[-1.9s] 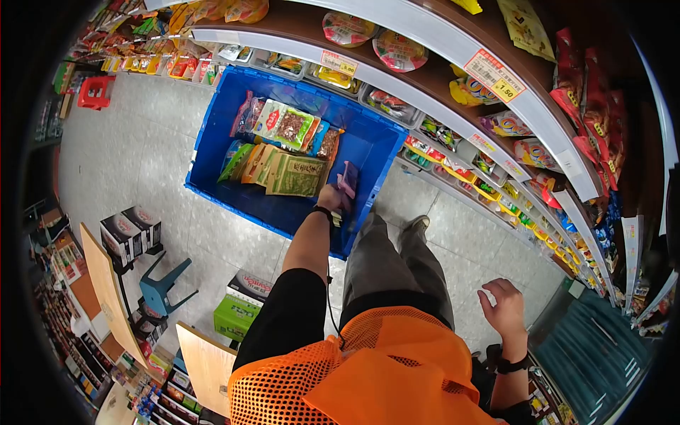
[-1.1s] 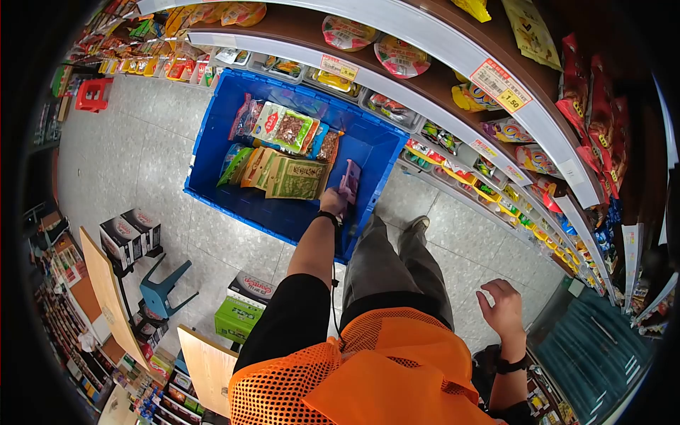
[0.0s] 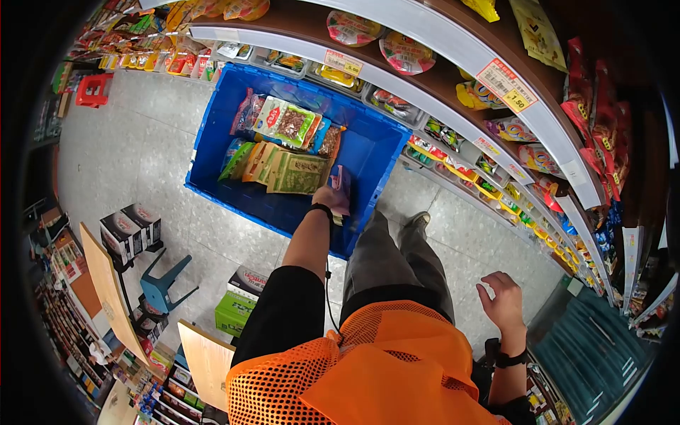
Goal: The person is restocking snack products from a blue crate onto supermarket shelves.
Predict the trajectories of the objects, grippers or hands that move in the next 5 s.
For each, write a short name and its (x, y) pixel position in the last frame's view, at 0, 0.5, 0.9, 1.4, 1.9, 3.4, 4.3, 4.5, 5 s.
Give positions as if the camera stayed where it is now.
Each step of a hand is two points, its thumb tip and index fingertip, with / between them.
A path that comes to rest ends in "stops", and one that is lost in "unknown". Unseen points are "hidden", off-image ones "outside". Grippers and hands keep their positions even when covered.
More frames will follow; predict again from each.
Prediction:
pink Franzzi cookie packs: (339, 185) (340, 182) (345, 180) (339, 197) (568, 303) (644, 255) (644, 263) stops
dark blue cookie pack: hidden hidden hidden hidden hidden (642, 294) (642, 276) stops
left hand: (342, 190)/(333, 193) (344, 183)/(340, 191) (348, 183)/(348, 191) (328, 222)/(324, 204) (520, 343)/(565, 272) (647, 257)/(654, 234) (641, 265)/(654, 244) (641, 265)/(651, 239) (642, 264)/(649, 238)

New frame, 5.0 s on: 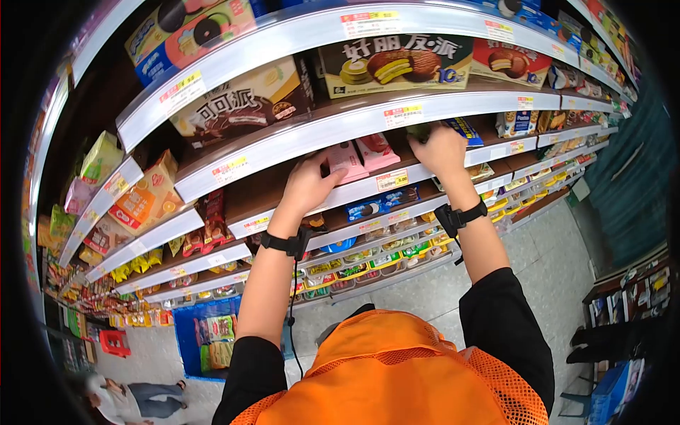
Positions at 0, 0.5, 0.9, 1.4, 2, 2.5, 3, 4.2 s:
pink Franzzi cookie packs: (361, 156) (343, 162) stops
cream Franzzi cookie packs: (254, 355) (254, 355) (254, 355) (262, 354) (272, 351) (194, 342) (202, 315) (268, 189)
left hand: (344, 170)/(329, 151) (292, 271)/(290, 261) (233, 356)/(232, 357) (264, 353)/(263, 356) (274, 349)/(275, 355) (194, 354)/(197, 345) (196, 338)/(199, 313) (243, 184)/(237, 188)
right hand: (413, 135)/(429, 126) (325, 206)/(321, 203) (260, 315)/(259, 312) (255, 331)/(253, 328) (260, 335)/(258, 332) (214, 330)/(215, 321) (212, 332)/(206, 309) (278, 158)/(276, 144)

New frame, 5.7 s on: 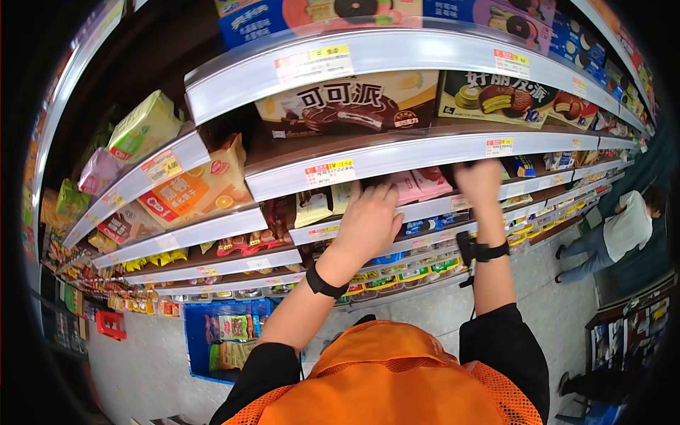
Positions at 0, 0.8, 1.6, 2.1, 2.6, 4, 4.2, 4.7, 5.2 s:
clear red-edged snack bag: (211, 327) (211, 327) (211, 327) (211, 327) (211, 327) (211, 327) (211, 327) (215, 323) (194, 332)
left hand: (397, 211)/(392, 185) (331, 331)/(330, 321) outside outside (156, 414)/(154, 410) (128, 352)/(129, 348) (130, 345)/(132, 341) (133, 339)/(135, 335) (132, 331)/(134, 327)
right hand: (453, 154)/(466, 144) (458, 161)/(474, 151) (191, 385)/(191, 386) (194, 380)/(196, 377) (182, 373)/(183, 365) (199, 341)/(203, 341) (206, 337)/(211, 337) (210, 322)/(215, 322) (190, 324)/(196, 324)

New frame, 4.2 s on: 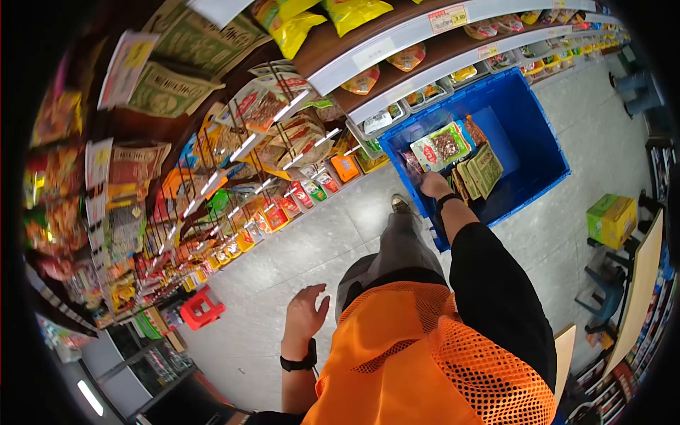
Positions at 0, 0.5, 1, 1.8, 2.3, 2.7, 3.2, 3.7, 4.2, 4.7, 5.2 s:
clear red-edged snack bag: (411, 166) (410, 159) (426, 170) (216, 305) (183, 356) (162, 364) (133, 354) (156, 327) (178, 297) (177, 284) (168, 282)
left hand: (328, 298)/(326, 286) (317, 282)/(315, 272) (323, 260)/(321, 247) (246, 285)/(218, 270) (196, 368)/(191, 357) (176, 382)/(167, 366) (149, 374)/(144, 362) (164, 338)/(163, 329) (183, 306)/(180, 294) (180, 293)/(180, 285) (173, 292)/(173, 285)
right hand: (421, 180)/(423, 178) (406, 159)/(409, 156) (419, 157)/(424, 154) (183, 326)/(193, 332) (156, 346)/(151, 340) (172, 362)/(163, 354) (148, 355)/(143, 348) (163, 330)/(164, 323) (183, 300)/(191, 300) (183, 288)/(187, 285) (177, 289)/(180, 287)

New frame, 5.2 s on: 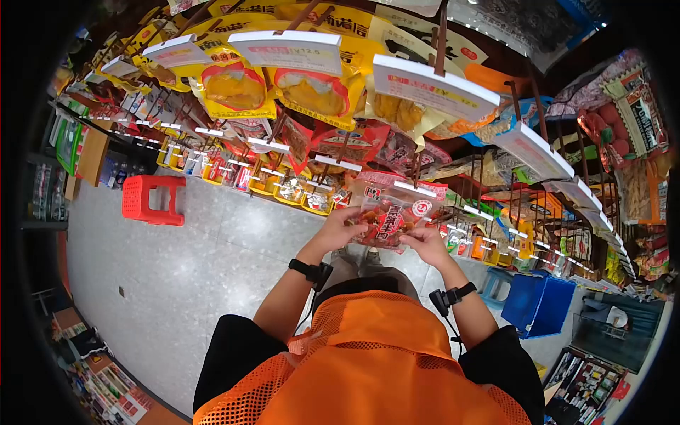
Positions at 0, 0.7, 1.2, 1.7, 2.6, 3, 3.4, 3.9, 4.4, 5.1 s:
clear red-edged snack bag: (394, 211) (400, 193) (394, 179) (394, 179) hidden hidden hidden hidden hidden hidden
left hand: (365, 227)/(368, 213) (373, 206)/(374, 192) (361, 188)/(355, 178) (374, 286)/(370, 278) (482, 331)/(481, 323) (531, 325)/(530, 321) (535, 320)/(536, 315) (523, 327)/(521, 321) (525, 332)/(523, 325) (538, 323)/(537, 317)
right hand: (401, 238)/(401, 238) (405, 219)/(404, 217) (420, 242)/(420, 238) (440, 277)/(440, 268) (505, 345)/(506, 339) (533, 353)/(534, 351) (538, 331)/(537, 330) (534, 302)/(530, 300) (536, 294)/(534, 296) (525, 311)/(522, 312)

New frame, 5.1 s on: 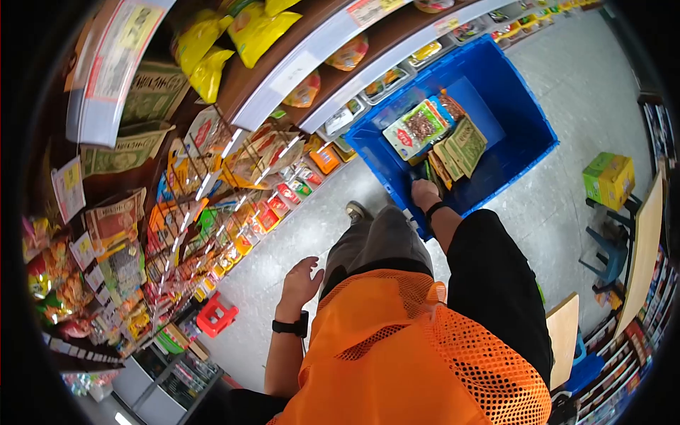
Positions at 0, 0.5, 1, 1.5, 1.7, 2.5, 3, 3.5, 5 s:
blue sunflower seed pouch: (418, 176) (402, 196) (239, 299) (195, 310) (191, 318) (144, 317) (138, 320) (140, 310) hidden
left hand: (321, 268)/(316, 257) (325, 258)/(315, 238) (262, 271)/(228, 251) (209, 319)/(201, 307) (203, 331)/(189, 313) (148, 321)/(144, 315) (141, 329)/(137, 316) (141, 316)/(138, 309) (297, 290)/(290, 275)
right hand: (414, 187)/(415, 189) (402, 199)/(410, 195) (236, 350)/(232, 346) (210, 329)/(203, 318) (204, 330)/(201, 323) (178, 305)/(174, 296) (180, 296)/(177, 288) (181, 303)/(178, 295) (421, 192)/(426, 189)

